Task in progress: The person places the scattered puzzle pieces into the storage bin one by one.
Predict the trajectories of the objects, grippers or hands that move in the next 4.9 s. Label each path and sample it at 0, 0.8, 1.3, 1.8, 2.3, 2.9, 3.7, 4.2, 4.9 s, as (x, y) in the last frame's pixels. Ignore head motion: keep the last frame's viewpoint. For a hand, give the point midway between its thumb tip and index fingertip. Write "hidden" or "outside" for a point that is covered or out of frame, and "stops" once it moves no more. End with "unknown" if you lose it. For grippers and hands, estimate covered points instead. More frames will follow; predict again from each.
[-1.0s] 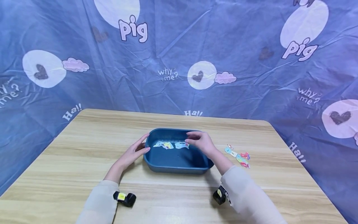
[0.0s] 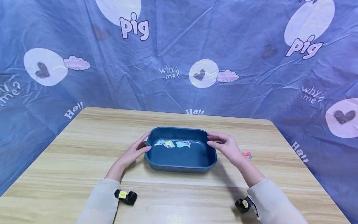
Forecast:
right hand: (212, 139) (237, 145) (244, 147) (244, 148) (242, 152) (241, 154) (241, 155) (242, 155) (243, 149)

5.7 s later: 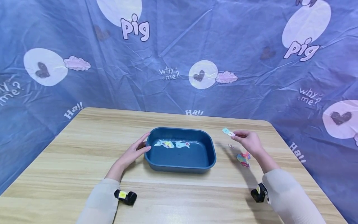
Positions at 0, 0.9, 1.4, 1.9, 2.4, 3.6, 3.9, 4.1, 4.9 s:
light blue and white puzzle piece: (229, 133) (202, 130) (186, 132) (175, 135) (169, 138) (162, 144) (162, 145) (162, 146) (161, 149)
right hand: (237, 136) (210, 132) (194, 135) (182, 138) (175, 141) (168, 146) (168, 148) stops

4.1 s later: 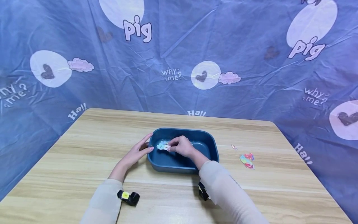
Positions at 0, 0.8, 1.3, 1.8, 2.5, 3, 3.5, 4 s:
right hand: (170, 149) (169, 151) (168, 152) (167, 153) (167, 152) (168, 146) (175, 136) (192, 131)

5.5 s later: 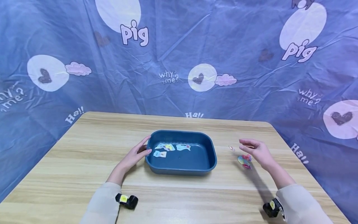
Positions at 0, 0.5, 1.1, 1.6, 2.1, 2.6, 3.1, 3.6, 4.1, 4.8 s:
red and pink puzzle piece: (247, 157) (247, 157) (247, 157) (247, 157) (246, 156) (246, 156) (246, 156) (246, 156) (245, 155) (246, 147)
right hand: (245, 145) (254, 148) (257, 151) (255, 155) (254, 156) (254, 157) (254, 158) (254, 157) (254, 156) (254, 148)

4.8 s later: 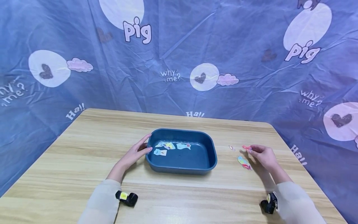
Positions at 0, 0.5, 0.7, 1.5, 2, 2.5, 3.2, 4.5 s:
red and pink puzzle piece: (247, 147) (243, 141) (241, 139) (225, 130) (213, 127) (201, 127) (187, 133) (177, 145)
right hand: (254, 149) (251, 143) (248, 141) (231, 131) (219, 128) (206, 129) (193, 135) (181, 146)

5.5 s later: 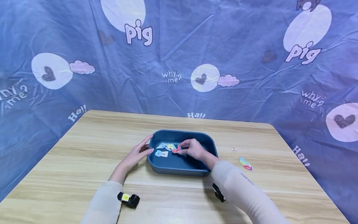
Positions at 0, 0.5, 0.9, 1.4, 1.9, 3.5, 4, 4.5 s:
right hand: (182, 152) (181, 153) (181, 153) (181, 154) (180, 155) (185, 144) (196, 138) (218, 133)

